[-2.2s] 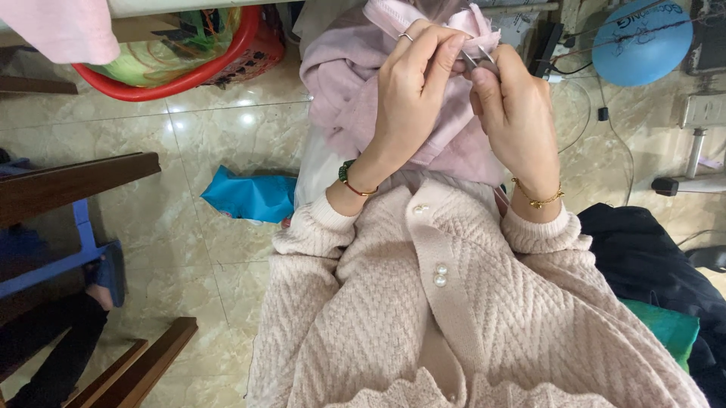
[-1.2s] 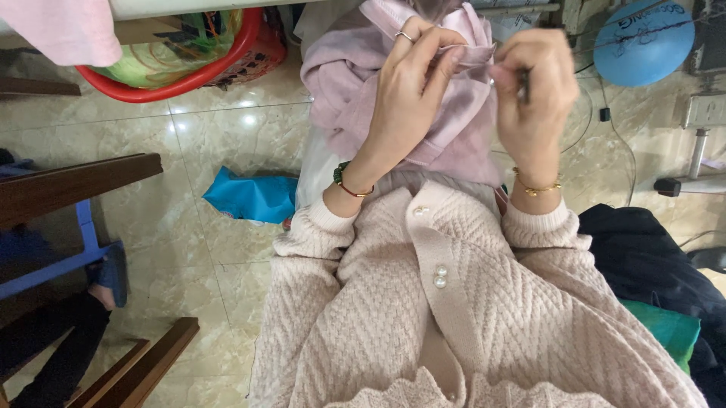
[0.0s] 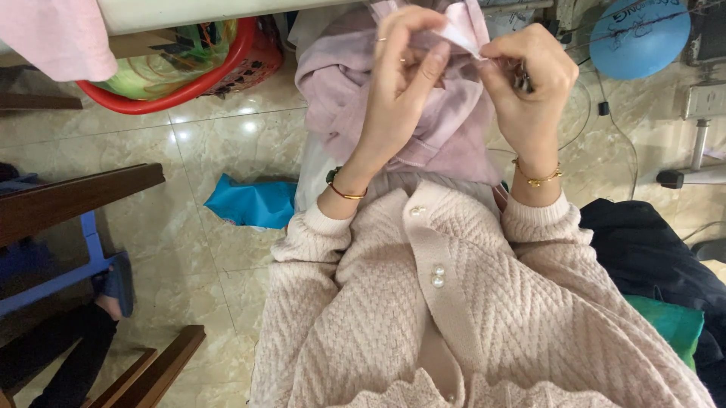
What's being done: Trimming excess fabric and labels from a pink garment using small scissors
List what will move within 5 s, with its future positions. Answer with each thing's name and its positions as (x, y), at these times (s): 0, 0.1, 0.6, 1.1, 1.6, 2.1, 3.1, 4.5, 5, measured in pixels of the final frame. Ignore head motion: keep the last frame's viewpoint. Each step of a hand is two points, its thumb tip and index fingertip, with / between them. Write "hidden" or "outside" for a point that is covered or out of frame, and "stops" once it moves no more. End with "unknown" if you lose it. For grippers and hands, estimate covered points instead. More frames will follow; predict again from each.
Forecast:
pink garment: (437, 102) (432, 99) (434, 105) (436, 105) (438, 102) (443, 100) (374, 95) stops
small metal scissors: (522, 77) (517, 90) (527, 58) (483, 70) (518, 69) (577, 47) (531, 55) (565, 32) (523, 82)
left hand: (445, 48)/(448, 27) (427, 43)/(416, 39) (457, 54)/(472, 54) (449, 51)/(459, 66) (451, 53)/(437, 90) (448, 56)/(427, 98) (460, 69)/(452, 98) (463, 59)/(454, 86) (461, 56)/(455, 89)
right hand: (488, 51)/(484, 57) (492, 48)/(487, 58) (500, 36)/(519, 20) (474, 72)/(478, 27) (481, 36)/(488, 24) (560, 14)/outside (515, 41)/(497, 51) (561, 10)/(548, 23) (521, 64)/(507, 31)

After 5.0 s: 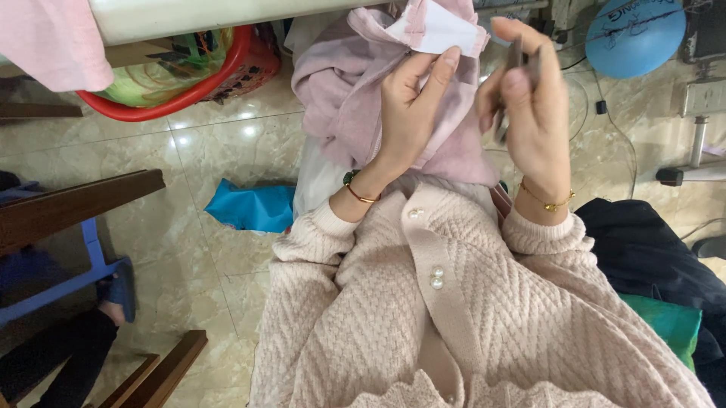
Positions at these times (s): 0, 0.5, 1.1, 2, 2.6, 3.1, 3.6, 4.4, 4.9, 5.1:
pink garment: (369, 96) (365, 98) (365, 99) (370, 101) (422, 106) (425, 106) (429, 112) (433, 121) (424, 116) (411, 107)
small metal scissors: (514, 82) (477, 78) (512, 69) (602, 56) (558, 64) (558, 60) (564, 77) (625, 33) hidden hidden
left hand: (452, 57)/(447, 91) (448, 57)/(448, 83) (452, 64)/(440, 97) (457, 68)/(445, 102) (433, 54)/(442, 28) (431, 56)/(437, 50) (448, 49)/(445, 53) (448, 62)/(452, 73) (447, 71)/(449, 44) (419, 38)/(414, 53)
right hand: (511, 64)/(496, 31) (470, 76)/(470, 37) (485, 40)/(484, 56) (583, 32)/(596, 3) (533, 48)/(520, 52) (535, 38)/(521, 43) (543, 41)/(554, 11) (613, 10)/(602, 21) (471, 72)/(487, 72) (467, 77)/(484, 56)

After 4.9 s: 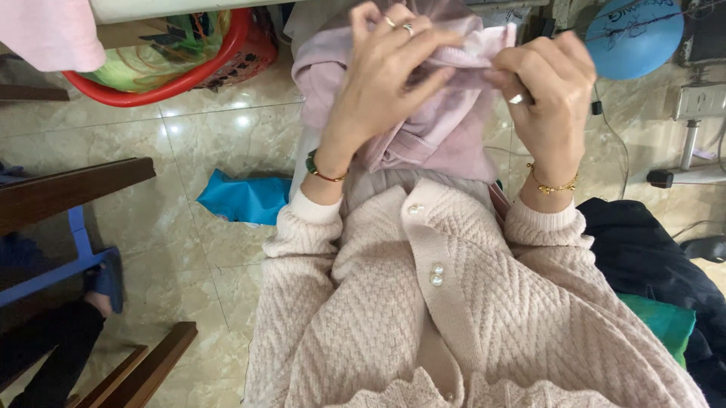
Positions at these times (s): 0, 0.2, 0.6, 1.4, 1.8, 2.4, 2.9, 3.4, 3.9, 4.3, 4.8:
pink garment: (431, 111) (419, 101) (418, 96) (429, 101) (446, 113) (425, 100) stops
small metal scissors: hidden hidden hidden hidden (539, 57) (462, 59) (463, 60) (464, 61) (465, 60) (481, 54) (463, 64)
left hand: (457, 65)/(461, 37) (431, 30)/(425, 45) (394, 27)/(402, 48) (442, 46)/(452, 42) (444, 76)/(449, 39) (435, 36)/(445, 21) (435, 40)/(443, 25) (435, 41)/(442, 33) (439, 42)/(444, 27) (448, 51)/(454, 36) (438, 43)/(446, 42)
right hand: (482, 67)/(497, 67) (478, 72)/(495, 51) (545, 65)/(514, 78) (521, 54)/(498, 57) (535, 33)/(523, 33) (460, 56)/(453, 13) (457, 59)/(455, 17) (458, 61)/(454, 16) (460, 55)/(455, 17) (475, 41)/(464, 38) (457, 62)/(457, 13)

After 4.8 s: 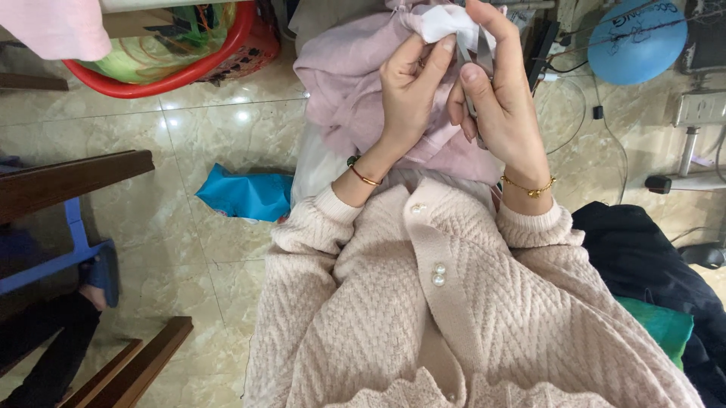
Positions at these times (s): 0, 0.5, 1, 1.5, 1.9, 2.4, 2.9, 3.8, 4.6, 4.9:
small metal scissors: (474, 63) (475, 62) (474, 62) (477, 61) (475, 61) (478, 61) (516, 60) (521, 49) (504, 59) (513, 51)
left hand: (448, 41)/(456, 41) (450, 43)/(457, 38) (450, 44)/(458, 28) (451, 43)/(458, 42) (451, 42)/(455, 50) (454, 45)/(459, 47) (457, 49)/(463, 41) (460, 50)/(465, 54) (455, 43)/(471, 44) (461, 41)/(465, 48)
right hand: (468, 61)/(470, 12) (470, 59)/(467, 17) (472, 59)/(465, 21) (477, 59)/(467, 19) (472, 59)/(465, 19) (477, 57)/(467, 25) (467, 51)/(485, 40) (476, 40)/(485, 34) (470, 38)/(474, 20) (475, 34)/(475, 49)

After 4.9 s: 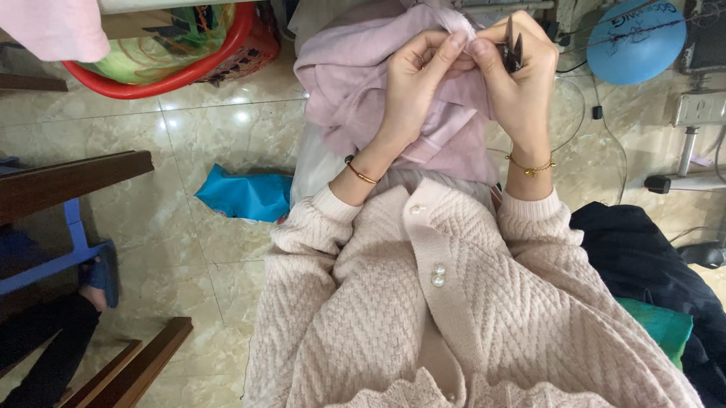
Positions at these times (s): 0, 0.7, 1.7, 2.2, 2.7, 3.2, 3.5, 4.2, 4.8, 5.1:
small metal scissors: (512, 52) (557, 42) (481, 63) (476, 64) (481, 62) (492, 57) (484, 61) (488, 74) (474, 65) (471, 65)
left hand: (460, 42)/(463, 49) (457, 41)/(467, 42) (453, 40)/(462, 42) (454, 43)/(461, 44) (454, 47)/(458, 48) (456, 50)/(456, 61) (437, 31)/(444, 12) (443, 36)/(446, 42) (449, 44)/(450, 48) (446, 43)/(449, 43)
right hand: (473, 35)/(473, 50) (547, 35)/(534, 15) (475, 67)/(474, 26) (472, 68)/(470, 30) (478, 67)/(471, 34) (491, 57)/(483, 35) (482, 61)/(471, 41) (474, 80)/(498, 62) (460, 62)/(479, 61) (459, 67)/(477, 61)

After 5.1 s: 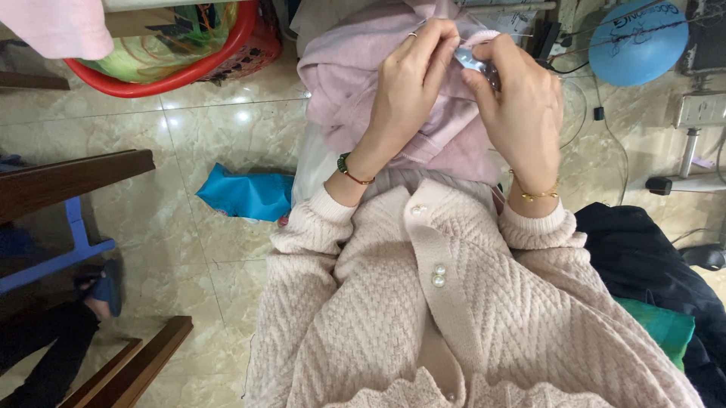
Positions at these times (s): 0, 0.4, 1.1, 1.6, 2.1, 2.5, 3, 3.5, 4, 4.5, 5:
pink garment: (445, 100) (445, 98) (442, 110) (431, 106) (435, 114) (441, 108) (436, 101) (441, 104) (443, 104) (444, 103) (462, 106)
small metal scissors: (476, 65) (503, 59) (548, 82) (537, 106) (524, 88) (513, 95) (536, 77) (480, 71) (483, 71) (550, 61) (517, 54)
left hand: (452, 43)/(455, 43) (454, 44)/(451, 42) (461, 68)/(435, 91) (434, 62)/(413, 87) (469, 68)/(463, 60) (442, 53)/(448, 45) (449, 40)/(417, 38) (455, 47)/(424, 41) (457, 46)/(428, 41) (461, 46)/(431, 38) (471, 53)/(448, 53)
right hand: (464, 66)/(482, 60) (468, 41)/(480, 49) (530, 58)/(532, 65) (507, 101)/(508, 115) (467, 77)/(492, 67) (527, 57)/(512, 63) (514, 67)/(547, 10) (478, 68)/(484, 43) (482, 66)/(487, 44) (546, 47)/(559, 26) (489, 38)/(493, 46)

